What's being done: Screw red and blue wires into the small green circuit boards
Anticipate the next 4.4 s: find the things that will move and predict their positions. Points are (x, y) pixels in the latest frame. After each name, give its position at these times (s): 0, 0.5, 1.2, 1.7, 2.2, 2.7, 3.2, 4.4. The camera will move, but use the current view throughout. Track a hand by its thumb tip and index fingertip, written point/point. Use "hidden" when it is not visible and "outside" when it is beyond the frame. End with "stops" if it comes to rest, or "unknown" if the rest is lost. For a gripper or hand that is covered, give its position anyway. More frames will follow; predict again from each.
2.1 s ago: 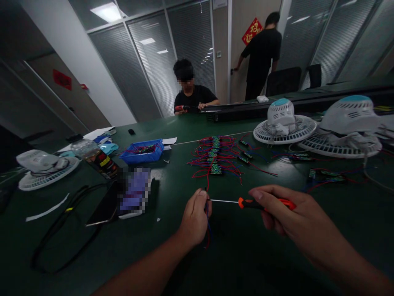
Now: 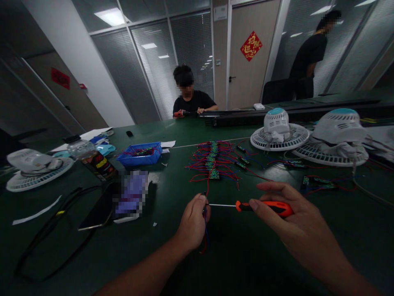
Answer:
right hand: (251, 198)/(256, 191) (252, 196)/(255, 187) (254, 194)/(250, 195) (251, 197)/(254, 187) (256, 190)/(251, 194) (252, 194)/(255, 185) (253, 193)/(253, 189) (255, 190)/(251, 188)

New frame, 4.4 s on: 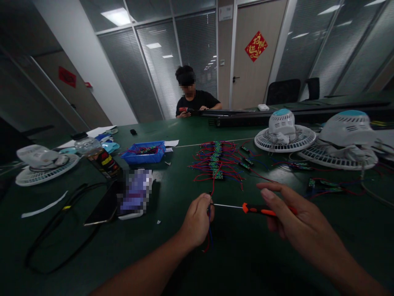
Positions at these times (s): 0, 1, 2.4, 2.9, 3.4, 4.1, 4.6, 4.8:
right hand: (262, 191)/(257, 189) (255, 198)/(259, 186) (262, 192)/(257, 190) (259, 196)/(261, 184) (258, 198)/(260, 186) (256, 196)/(260, 183) (256, 199)/(255, 188) (264, 189)/(254, 193)

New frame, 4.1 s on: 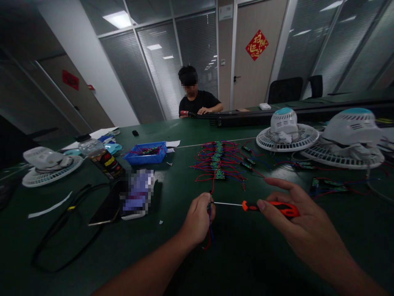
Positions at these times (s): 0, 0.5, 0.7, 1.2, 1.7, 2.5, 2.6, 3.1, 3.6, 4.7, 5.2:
orange and black screwdriver: (254, 206) (254, 208) (254, 208) (253, 207) (253, 207) (256, 205) (255, 205) (254, 194) (261, 201) (248, 209) (250, 208)
small green circuit board with red and blue wires: (209, 208) (209, 207) (209, 207) (209, 207) (210, 207) (211, 205) (211, 205) (209, 201) (233, 215) stops
left hand: (208, 193)/(212, 212) (208, 192)/(213, 210) (208, 192)/(214, 209) (208, 193)/(213, 211) (209, 192)/(213, 210) (210, 192)/(216, 208) (210, 192)/(216, 208) (208, 189)/(215, 201) (232, 208)/(234, 210) (232, 213)/(240, 209) (235, 211)/(237, 211)
right hand: (258, 196)/(262, 183) (258, 199)/(257, 188) (266, 189)/(256, 193) (261, 197)/(264, 184) (267, 193)/(258, 189) (265, 203)/(263, 186) (264, 203)/(261, 194) (262, 193)/(258, 195) (245, 212)/(245, 214) (244, 216)/(245, 226) (245, 216)/(251, 226)

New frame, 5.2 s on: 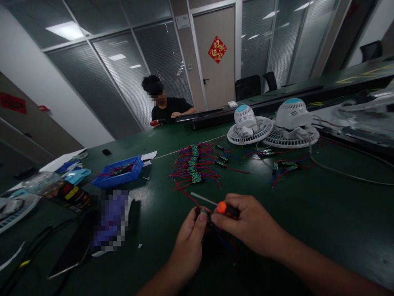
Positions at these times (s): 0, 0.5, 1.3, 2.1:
orange and black screwdriver: (220, 206) (220, 203) (207, 214) (232, 156)
small green circuit board with red and blue wires: (207, 215) (207, 216) (199, 214) (241, 170)
left hand: (206, 213)/(211, 212) (207, 212)/(209, 212) (201, 208)/(201, 209) (214, 217)/(215, 206)
right hand: (216, 216)/(222, 224) (209, 215)/(216, 225) (208, 219)/(203, 221) (236, 164)/(237, 160)

